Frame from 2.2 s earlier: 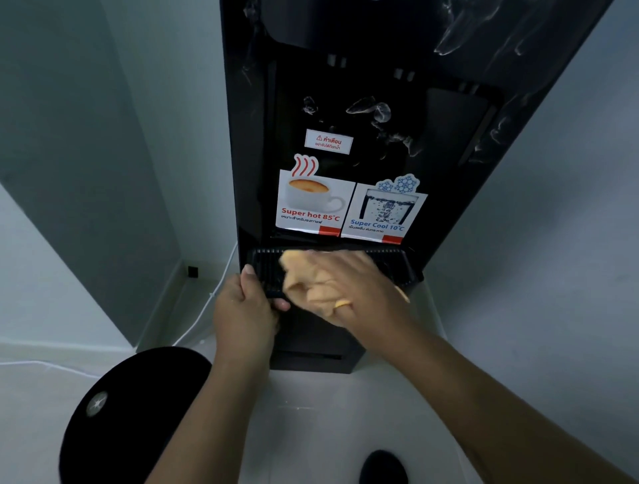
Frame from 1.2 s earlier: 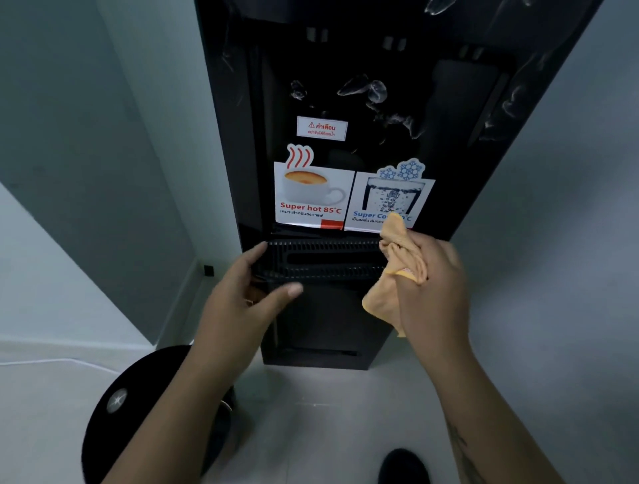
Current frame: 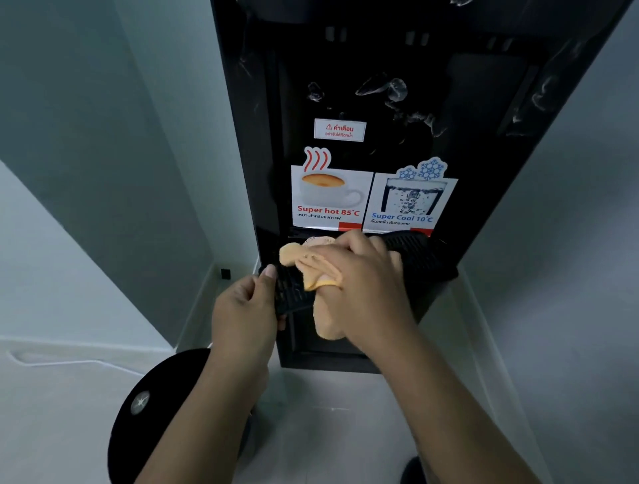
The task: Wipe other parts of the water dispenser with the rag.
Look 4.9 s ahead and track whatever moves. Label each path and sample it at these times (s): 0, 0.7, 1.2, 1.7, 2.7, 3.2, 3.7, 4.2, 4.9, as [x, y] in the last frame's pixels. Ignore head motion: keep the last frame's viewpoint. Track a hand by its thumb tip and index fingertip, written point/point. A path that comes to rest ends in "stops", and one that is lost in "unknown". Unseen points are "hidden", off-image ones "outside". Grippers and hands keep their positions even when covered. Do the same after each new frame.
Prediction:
orange cleaning rag: [318, 280] [447, 287] [480, 326] [485, 324] [398, 266] [414, 280] [417, 277] [350, 276] [341, 249]
black slotted drip tray grille: [349, 274] [351, 294] [353, 265] [349, 247] [360, 254] stops
left hand: [266, 263]/[272, 299] [264, 269]/[279, 282] [260, 251]/[271, 239] [247, 240]/[253, 222] [297, 256]/[291, 242] [280, 258]/[280, 255] [281, 257]/[295, 260] [268, 265]/[291, 262] [259, 266]/[285, 267]
right hand: [324, 279]/[306, 246] [479, 242]/[466, 247] [487, 241]/[457, 269] [494, 232]/[446, 249] [397, 272]/[394, 232] [411, 269]/[405, 246] [412, 269]/[406, 247] [292, 260]/[275, 231] [335, 257]/[336, 235]

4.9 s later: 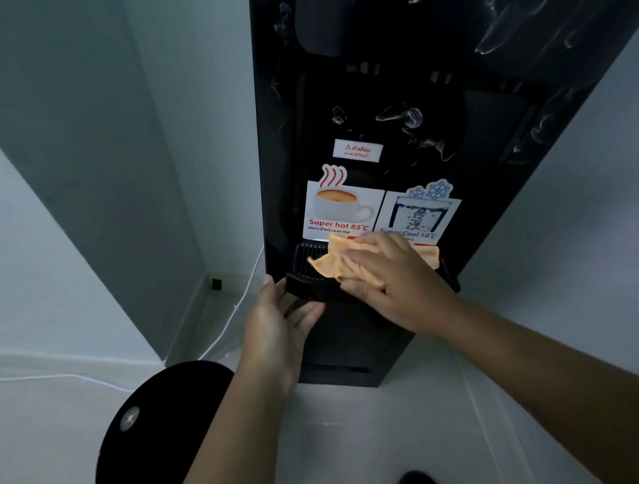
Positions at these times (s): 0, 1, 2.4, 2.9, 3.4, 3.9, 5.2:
orange cleaning rag: [351, 261] [374, 261] [327, 266] [461, 261] hidden outside outside
left hand: [271, 277]/[293, 278] [264, 272]/[295, 274] [272, 271]/[294, 273] [273, 305]/[286, 310] outside outside outside
right hand: [347, 269]/[345, 249] [335, 292]/[316, 269] [324, 289]/[307, 256] [473, 282]/[429, 241] unknown

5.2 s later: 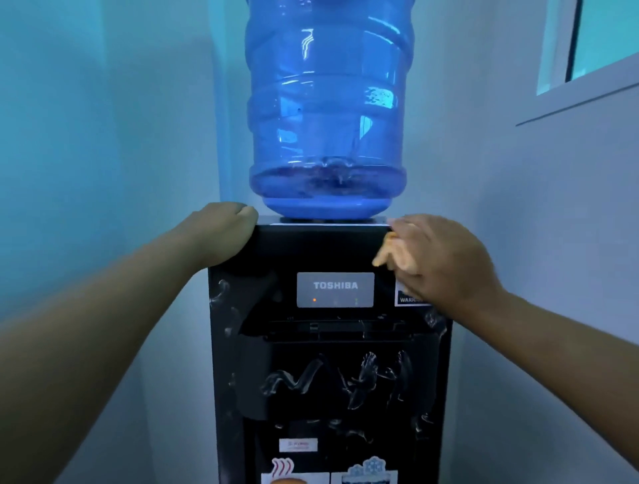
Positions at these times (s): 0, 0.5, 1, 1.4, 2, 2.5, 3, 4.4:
orange cleaning rag: [397, 253] [380, 256] [362, 258] [284, 265] [239, 273] [361, 261] [282, 269] [388, 330]

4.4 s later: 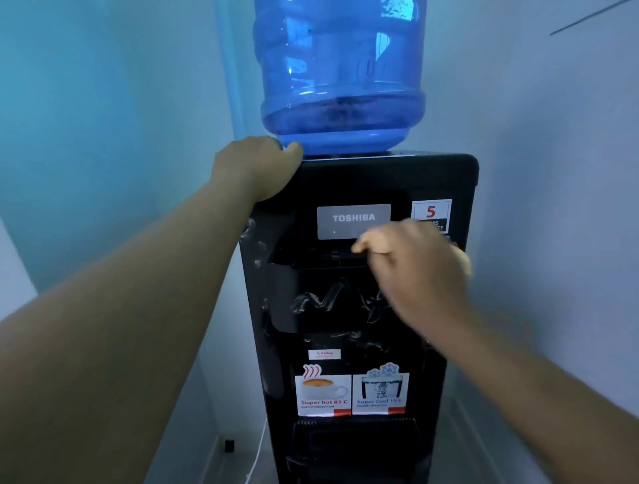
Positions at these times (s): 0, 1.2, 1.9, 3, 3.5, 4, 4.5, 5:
orange cleaning rag: [399, 247] [295, 271] [308, 254] [327, 258] [369, 252] [323, 249] [298, 245] [308, 246]
left hand: [288, 142]/[275, 164] [281, 139]/[274, 161] [285, 135]/[271, 148] [282, 133]/[267, 149] [284, 130]/[271, 144] [285, 130]/[272, 149] stops
right hand: [376, 248]/[370, 240] [281, 307]/[271, 267] [286, 280]/[284, 245] [335, 256]/[334, 230] [366, 246]/[380, 223] [322, 250]/[325, 217] [303, 238]/[303, 208] [299, 255]/[300, 225]

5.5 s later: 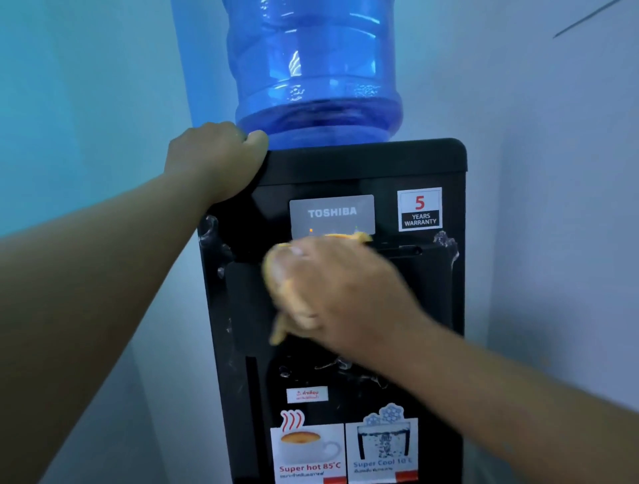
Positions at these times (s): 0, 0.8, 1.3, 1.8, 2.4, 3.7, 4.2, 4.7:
orange cleaning rag: [294, 286] [265, 273] [370, 272] [403, 274] [407, 298] [452, 321] [453, 290] [462, 272]
left hand: [247, 134]/[234, 162] [248, 135]/[234, 164] [250, 134]/[234, 163] [247, 136]/[231, 165] [248, 120]/[236, 168] [294, 249]/[280, 263] [297, 242]/[284, 254] [297, 242]/[286, 253]
right hand: [292, 288]/[298, 258] [247, 286]/[245, 259] [348, 257]/[370, 249] [389, 267]/[389, 251] [395, 298]/[402, 270] [425, 328]/[446, 267] [458, 297]/[442, 246] [482, 274]/[460, 251]

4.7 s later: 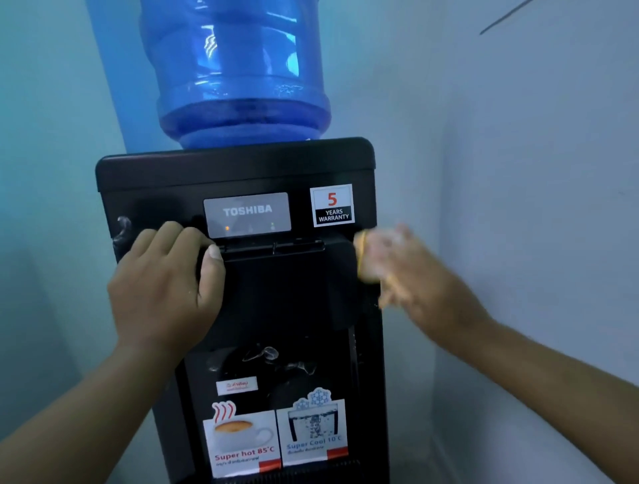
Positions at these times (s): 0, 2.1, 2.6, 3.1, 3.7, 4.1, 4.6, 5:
orange cleaning rag: [378, 265] hidden hidden [255, 381] [268, 403] [229, 439] [195, 433] [207, 396]

